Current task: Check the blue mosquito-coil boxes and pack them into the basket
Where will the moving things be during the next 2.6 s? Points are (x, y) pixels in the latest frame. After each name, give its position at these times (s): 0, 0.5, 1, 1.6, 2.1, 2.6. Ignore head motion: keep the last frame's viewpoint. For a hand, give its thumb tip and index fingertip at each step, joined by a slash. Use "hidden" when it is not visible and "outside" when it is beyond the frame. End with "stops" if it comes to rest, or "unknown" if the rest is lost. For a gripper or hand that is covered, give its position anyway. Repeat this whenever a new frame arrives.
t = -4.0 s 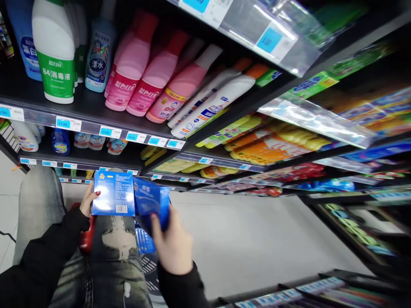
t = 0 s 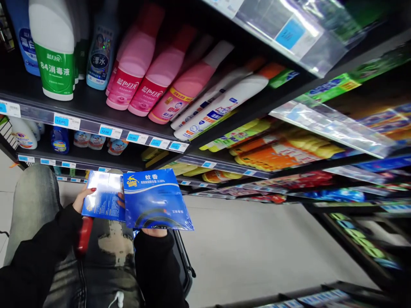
blue mosquito-coil box: (156, 199) (167, 216) (133, 207) hidden hidden hidden
blue mosquito-coil box: hidden hidden (104, 199) (107, 194) (153, 194) (109, 197)
left hand: (96, 190)/(97, 179) (93, 190)/(98, 185) (92, 192)/(100, 188) (87, 179)/(103, 181) (95, 184)/(95, 177) (94, 185)/(103, 184)
right hand: (167, 197)/(144, 186) (181, 215)/(176, 205) (140, 203)/(140, 191) (118, 196)/(125, 191) (157, 204)/(171, 199) (108, 227)/(111, 206)

